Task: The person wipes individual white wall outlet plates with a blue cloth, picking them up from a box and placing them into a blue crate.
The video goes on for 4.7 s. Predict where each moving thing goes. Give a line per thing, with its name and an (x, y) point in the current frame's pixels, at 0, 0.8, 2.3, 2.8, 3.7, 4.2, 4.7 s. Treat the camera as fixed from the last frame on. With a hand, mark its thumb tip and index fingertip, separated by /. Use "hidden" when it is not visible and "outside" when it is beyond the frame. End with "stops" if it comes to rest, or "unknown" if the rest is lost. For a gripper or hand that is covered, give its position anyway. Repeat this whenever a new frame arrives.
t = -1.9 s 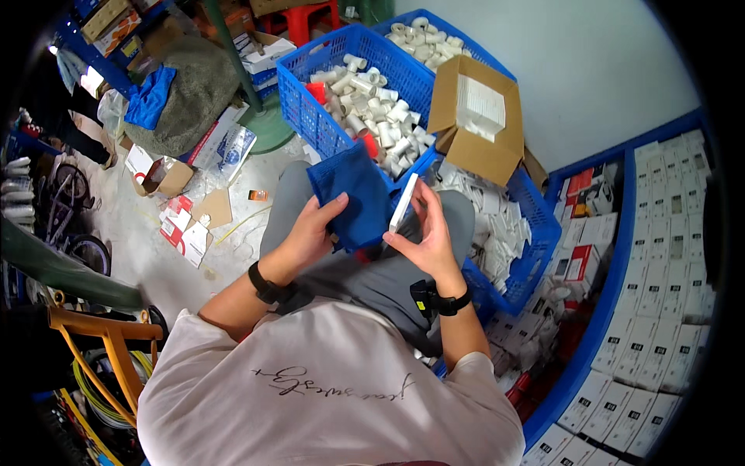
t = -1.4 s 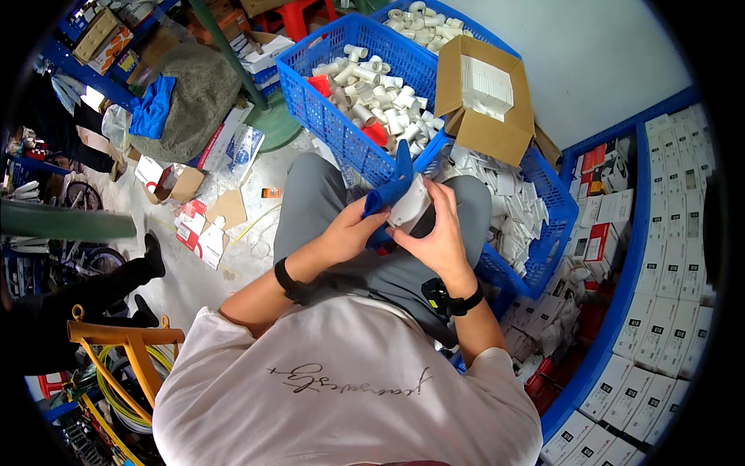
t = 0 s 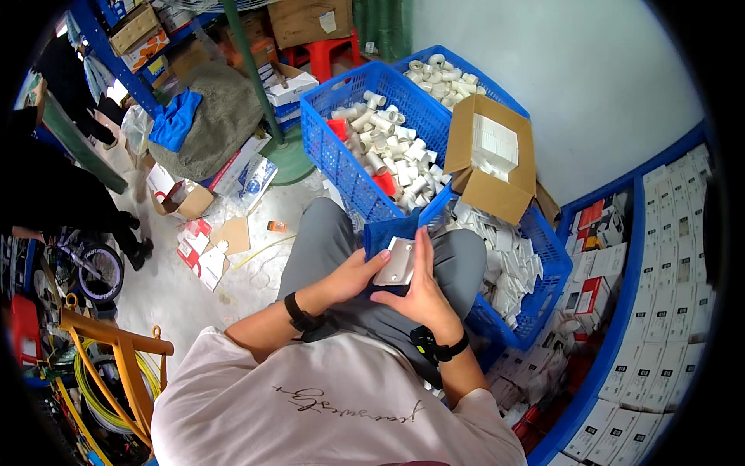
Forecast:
blue cloth: (385, 235) (389, 244) (378, 244) (375, 245) (413, 260) (412, 255) (411, 248)
white square outlet plate: (395, 262) (399, 267) (404, 259) (412, 258) (435, 257) (431, 263) (414, 277)
left hand: (389, 251)/(403, 250) (383, 258)/(397, 243) (386, 246)/(398, 248) (383, 247)/(393, 243) (387, 291)/(415, 272) (391, 283)/(411, 264) (395, 279)/(412, 262)
right hand: (377, 293)/(421, 230) (391, 288)/(430, 225) (399, 285)/(418, 227) (402, 284)/(453, 223) (402, 282)/(449, 231) (397, 281)/(441, 236) (393, 285)/(431, 235)

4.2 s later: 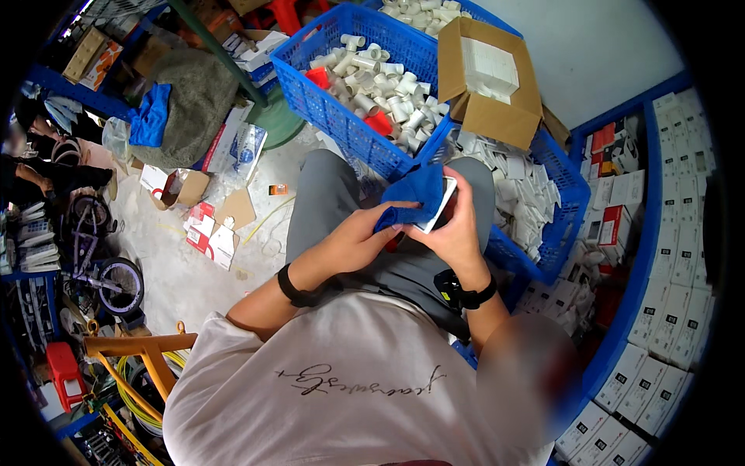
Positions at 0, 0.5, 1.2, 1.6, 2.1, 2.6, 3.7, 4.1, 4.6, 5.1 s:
blue cloth: (414, 197) (412, 189) (417, 193) (425, 196) (408, 194) (384, 200) (376, 205) (369, 212) (360, 201) (377, 199)
white square outlet plate: (436, 203) (421, 221) (443, 198) (447, 198) (426, 212) (425, 206) (414, 199) (432, 185) (394, 203) (407, 199)
left hand: (396, 231)/(415, 207) (399, 226)/(416, 204) (408, 219)/(422, 192) (410, 221)/(424, 204) (406, 205)/(418, 204) (383, 183)/(397, 183) (378, 218)/(392, 191) (360, 210)/(375, 195) (369, 208)/(387, 189) (381, 216)/(396, 202)
right hand: (403, 227)/(443, 171) (399, 233)/(432, 172) (417, 223)/(452, 160) (417, 224)/(450, 163) (404, 239)/(433, 166) (415, 243)/(453, 156) (412, 225)/(433, 168) (426, 213)/(453, 156) (407, 231)/(403, 166) (391, 234)/(435, 162)

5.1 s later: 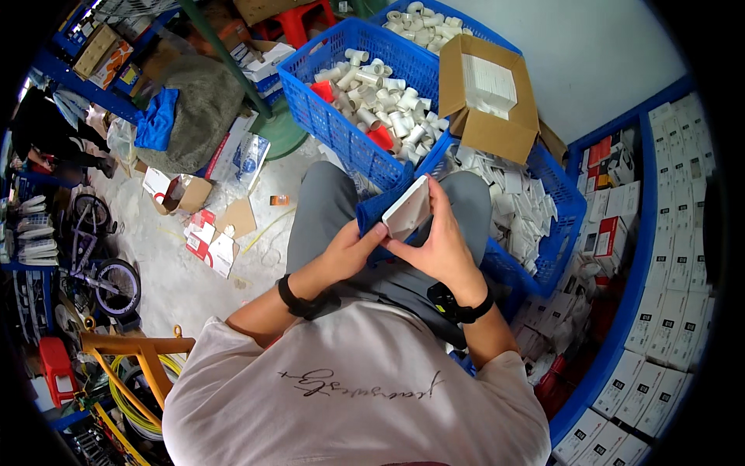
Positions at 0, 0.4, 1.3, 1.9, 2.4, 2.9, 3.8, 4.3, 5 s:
blue cloth: (378, 210) (385, 214) (355, 206) (352, 204) (382, 211) (364, 206) (372, 200) (395, 205) (387, 191)
white square outlet plate: (407, 210) (422, 205) (513, 115) hidden hidden hidden hidden hidden hidden
white square outlet plate: hidden hidden hidden hidden hidden hidden hidden (502, 216) (415, 206)
left hand: (382, 226)/(396, 213) (380, 230)/(395, 205) (339, 190)/(357, 187) (330, 191)/(342, 188) (363, 189)/(373, 194) (346, 188)/(357, 193) (359, 186)/(371, 194) (380, 185)/(389, 192) (387, 193)/(409, 192)
right hand: (391, 243)/(435, 174) (411, 233)/(437, 173) (498, 115)/(519, 103) (509, 124)/(526, 118) (474, 246)/(486, 242) (455, 180)/(458, 175) (464, 162)/(467, 162) (502, 217)/(494, 217) (400, 239)/(435, 186)

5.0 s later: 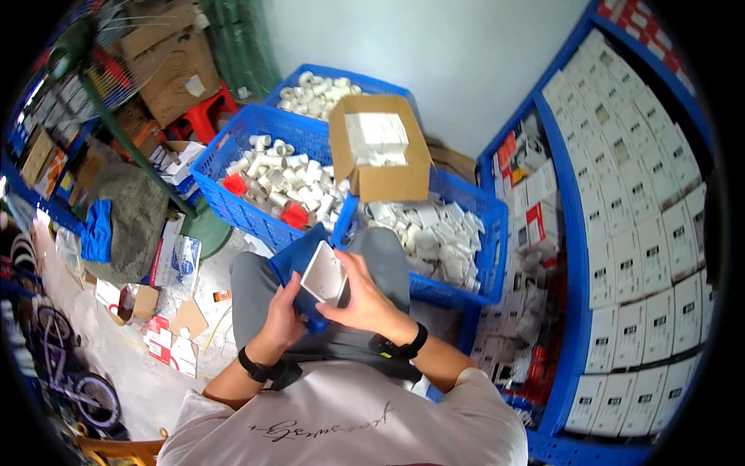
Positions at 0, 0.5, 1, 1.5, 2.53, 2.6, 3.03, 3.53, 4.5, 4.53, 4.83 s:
blue cloth: (297, 268) (299, 276) (313, 270) (300, 283) (303, 272) (304, 268) (313, 289) (288, 270) (299, 286) (301, 291) (295, 282)
white square outlet plate: (325, 274) (324, 277) (327, 264) (318, 278) (333, 256) (329, 262) (346, 244) (315, 274) (323, 281) (327, 276) (317, 296)
left hand: (296, 271)/(317, 263) (297, 274)/(318, 268) (309, 262)/(329, 262) (294, 267)/(318, 265) (306, 273)/(322, 271) (308, 273)/(322, 276) (300, 286)/(317, 281) (299, 282)/(313, 271) (305, 297)/(307, 271) (306, 300)/(309, 274) (305, 293)/(310, 271)
right hand: (321, 306)/(337, 251) (324, 306)/(329, 256) (326, 297)/(322, 240) (327, 306)/(320, 250) (332, 284)/(336, 235) (330, 287)/(333, 238) (342, 272)/(355, 221) (323, 301)/(319, 245) (330, 302)/(320, 243) (332, 299)/(324, 240) (326, 311)/(314, 252)

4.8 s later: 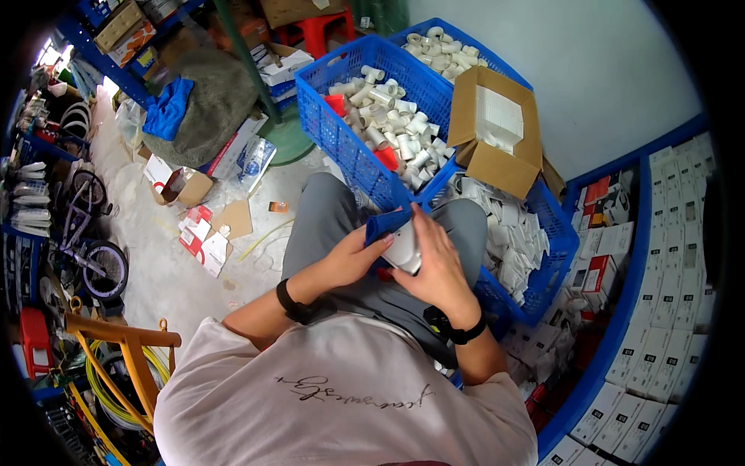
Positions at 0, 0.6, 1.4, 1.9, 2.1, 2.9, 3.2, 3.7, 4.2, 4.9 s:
blue cloth: (385, 225) (381, 224) (381, 207) (407, 204) (414, 209) (412, 217) (412, 218) (393, 211) (394, 225) (392, 229)
white square outlet plate: (403, 248) (399, 245) (412, 231) (424, 237) (449, 217) (453, 218) (454, 216) (411, 237) (420, 234) (428, 219)
left hand: (391, 241)/(403, 220) (388, 234)/(396, 245) (382, 216)/(395, 210) (408, 230)/(423, 205) (407, 238)/(424, 210) (408, 242)/(427, 210) (403, 244)/(420, 220) (389, 224)/(402, 224) (399, 238)/(412, 235) (391, 239)/(403, 227)
right hand: (402, 266)/(421, 203) (400, 272)/(410, 211) (397, 255)/(429, 203) (411, 258)/(437, 206) (428, 244)/(460, 198) (434, 240)/(469, 196) (437, 235)/(473, 192) (410, 261)/(419, 208) (402, 260)/(442, 204) (413, 243)/(442, 191)

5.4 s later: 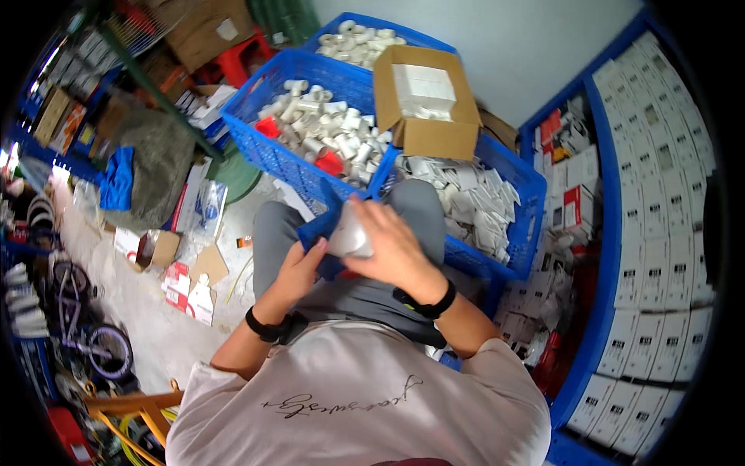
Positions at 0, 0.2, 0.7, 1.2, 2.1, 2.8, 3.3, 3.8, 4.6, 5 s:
blue cloth: (321, 231) (316, 231) (301, 230) (298, 228) (324, 233) (324, 237) (340, 241) (330, 239) (342, 241) (351, 237)
white square outlet plate: (349, 232) (352, 221) (434, 128) hidden hidden hidden hidden hidden hidden hidden
white square outlet plate: hidden hidden hidden hidden hidden (409, 210) (434, 217) (361, 226) (369, 226) (386, 218)
left hand: (322, 240)/(334, 231) (310, 235)/(323, 223) (268, 217)/(289, 209) (266, 216)/(286, 211) (300, 217)/(311, 219) (301, 221)/(313, 227) (323, 221)/(339, 225) (349, 251)/(352, 226) (347, 255)/(353, 240) (348, 244)/(361, 235)
right hand: (352, 256)/(359, 194) (350, 249)/(365, 188) (417, 137)/(439, 119) (440, 125)/(465, 120) (412, 203)/(415, 200) (420, 209)/(421, 205) (448, 214)/(446, 204) (360, 254)/(370, 198) (375, 255)/(380, 196) (383, 249)/(398, 190)

